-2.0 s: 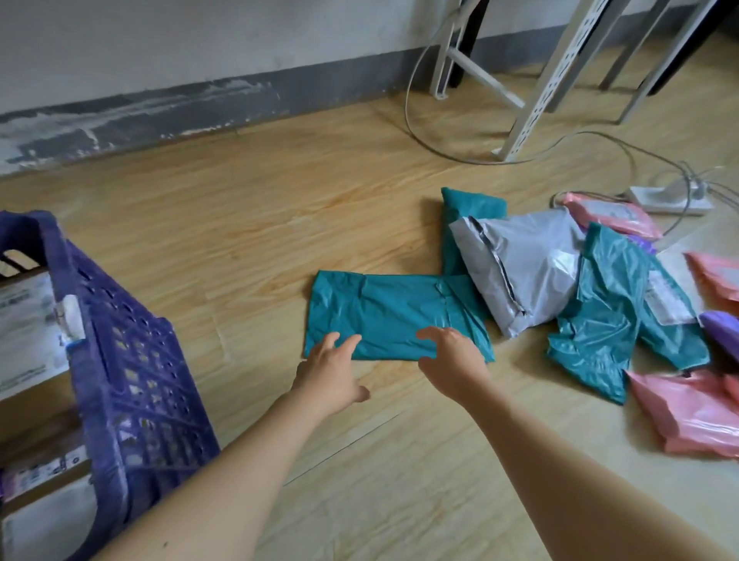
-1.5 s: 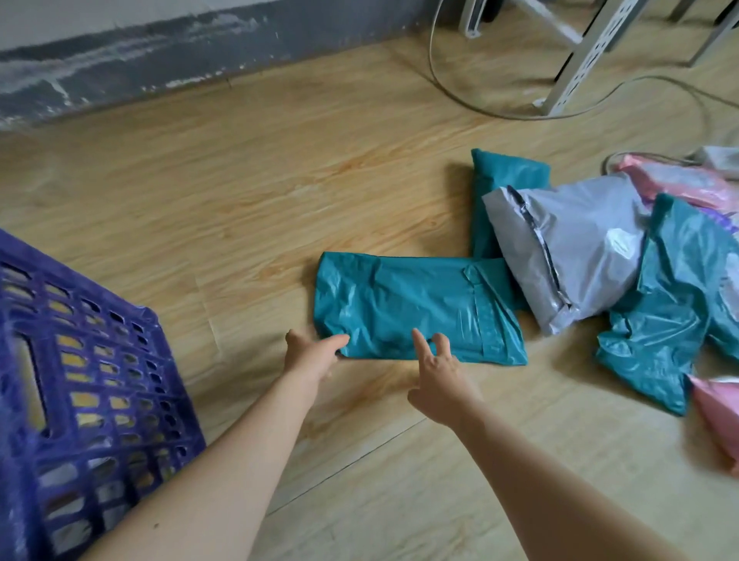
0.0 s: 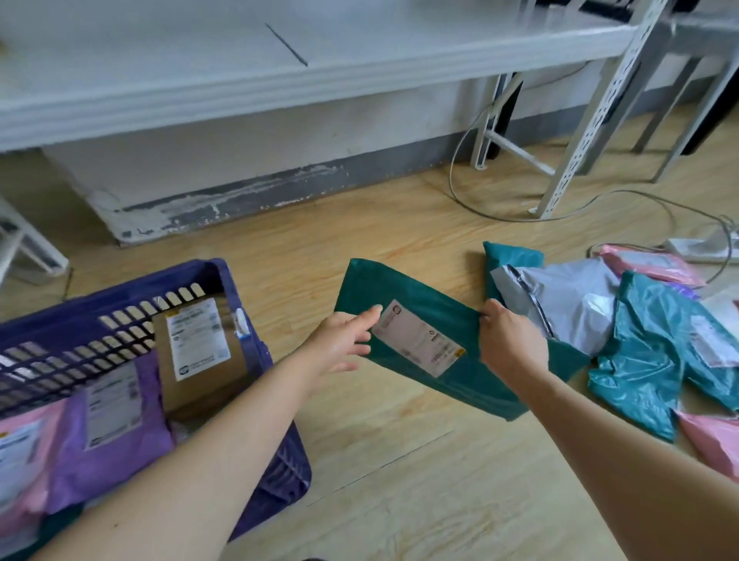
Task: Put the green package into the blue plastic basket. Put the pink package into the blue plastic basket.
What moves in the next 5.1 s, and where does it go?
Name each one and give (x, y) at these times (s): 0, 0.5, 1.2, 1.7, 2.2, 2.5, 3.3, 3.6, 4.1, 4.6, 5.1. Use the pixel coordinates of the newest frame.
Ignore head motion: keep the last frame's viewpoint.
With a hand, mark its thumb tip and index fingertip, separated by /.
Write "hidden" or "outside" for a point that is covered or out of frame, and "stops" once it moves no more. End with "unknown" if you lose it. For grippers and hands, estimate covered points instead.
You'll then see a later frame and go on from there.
green plastic mailer package: (445, 341) (354, 301) outside outside (17, 545) (15, 546) (29, 542) (48, 541) (27, 533) stops
left hand: (380, 306)/(373, 324) (296, 322)/(287, 306) outside outside (30, 508)/outside (7, 558)/outside (50, 501)/(59, 418) (87, 496)/(91, 432) (67, 451)/(75, 419) (133, 373)/(161, 342) (369, 361)/(373, 319)
right hand: (492, 313)/(485, 314) (455, 269)/(426, 266) (19, 316)/(23, 316) (27, 418)/(17, 439) (110, 456)/(85, 431) (83, 529)/(87, 508) (121, 486)/(122, 408) (125, 488)/(132, 414) (80, 437)/(86, 414) (203, 371)/(190, 363) (429, 384)/(414, 371)

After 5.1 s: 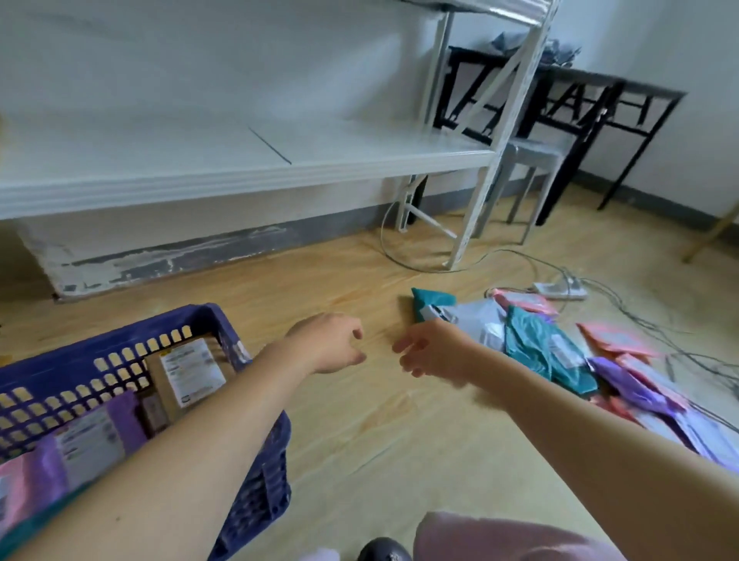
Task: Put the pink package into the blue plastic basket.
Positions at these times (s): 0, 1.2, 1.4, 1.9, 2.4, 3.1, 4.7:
pink mailer package: (603, 404) (603, 404) (603, 404) (603, 404) (612, 398) (578, 390) (510, 355)
pink mailer package: (647, 419) (647, 419) (647, 419) (647, 419) (647, 419) (640, 420) (559, 386)
left hand: (371, 351)/(366, 329) (559, 380)/(561, 359) (582, 400)/(585, 381) (594, 426)/(591, 403) (584, 407)/(581, 391) (572, 396)/(561, 396) (506, 364)/(496, 359)
right hand: (405, 361)/(395, 356) (588, 405)/(580, 402) (618, 421)/(609, 414) (612, 423)/(607, 432) (602, 406)/(604, 407) (644, 437)/(649, 441) (547, 400)/(550, 402)

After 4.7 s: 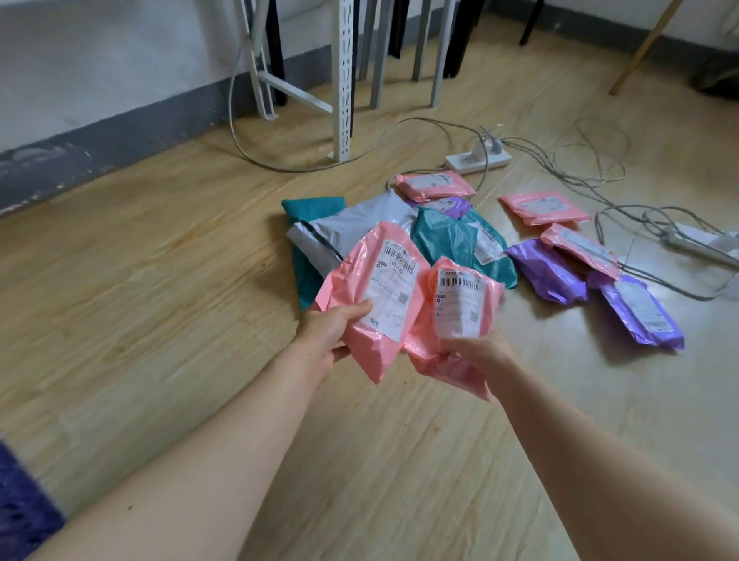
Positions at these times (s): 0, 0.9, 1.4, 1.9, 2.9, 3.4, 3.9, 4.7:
pink mailer package: (375, 295) hidden hidden hidden outside outside outside outside
pink mailer package: (456, 322) outside outside outside outside outside outside outside

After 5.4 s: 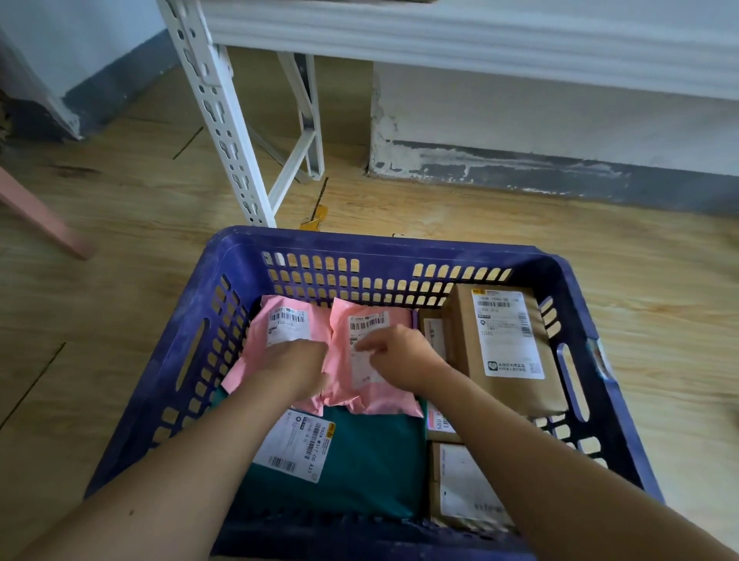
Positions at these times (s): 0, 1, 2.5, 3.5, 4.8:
left hand: (328, 367)/(320, 363) (464, 215)/(472, 213) unknown
right hand: (375, 354)/(351, 345) (529, 236)/(499, 236) unknown

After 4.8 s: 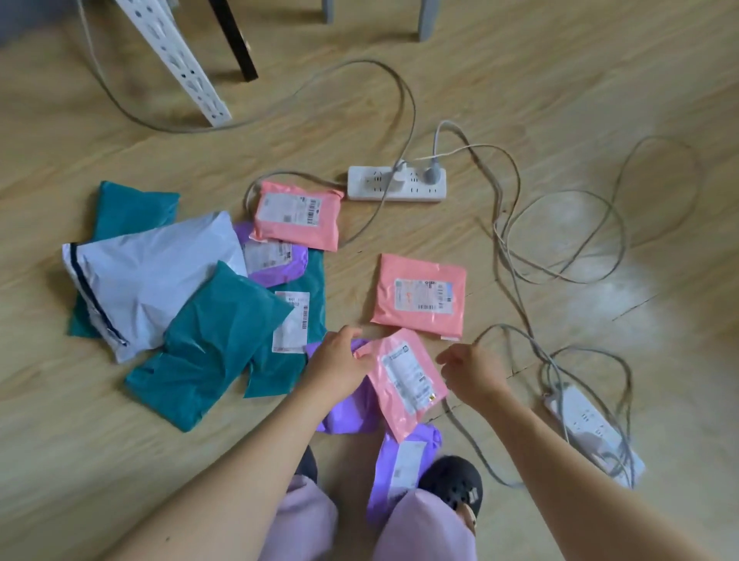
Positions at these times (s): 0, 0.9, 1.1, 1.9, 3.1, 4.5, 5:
pink mailer with yellow-marked label: (404, 379) (393, 373) (389, 361) (360, 270) (187, 153) hidden hidden
pink mailer with orange-scribbled label: (420, 296) (420, 296) (420, 296) (424, 283) (443, 273) hidden hidden
left hand: (372, 355)/(361, 335) (386, 336)/(395, 311) (386, 338)/(392, 311) (339, 280)/(335, 273) (68, 307)/(137, 270) unknown
right hand: (456, 368)/(436, 360) (423, 354)/(418, 349) (418, 341)/(414, 335) (401, 298)/(415, 274) (523, 214)/(456, 198) unknown

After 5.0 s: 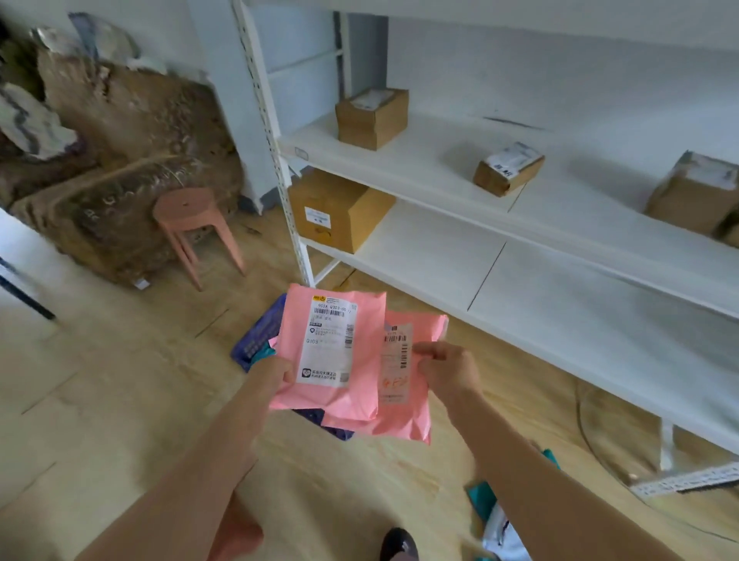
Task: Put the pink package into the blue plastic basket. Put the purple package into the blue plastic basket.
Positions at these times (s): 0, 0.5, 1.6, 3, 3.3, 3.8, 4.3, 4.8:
pink mailer with yellow-marked label: (329, 350) (276, 259) (285, 331) (280, 350) (275, 346) (275, 346) (275, 346) hidden
pink mailer with orange-scribbled label: (398, 372) (346, 279) (307, 344) (306, 364) (304, 367) (304, 367) (304, 367) hidden
left hand: (297, 383)/(283, 380) (244, 270)/(247, 269) (263, 327)/(262, 331) (279, 345)/(301, 333) (281, 334)/(302, 310) (296, 260)/(313, 247) (298, 240)/(326, 230) (357, 373)/(398, 365)
right hand: (425, 362)/(411, 344) (372, 273)/(366, 263) (322, 344)/(320, 339) (307, 367)/(306, 345) (310, 338)/(312, 320) (310, 271)/(319, 259) (313, 243)/(336, 236) (369, 402)/(402, 401)

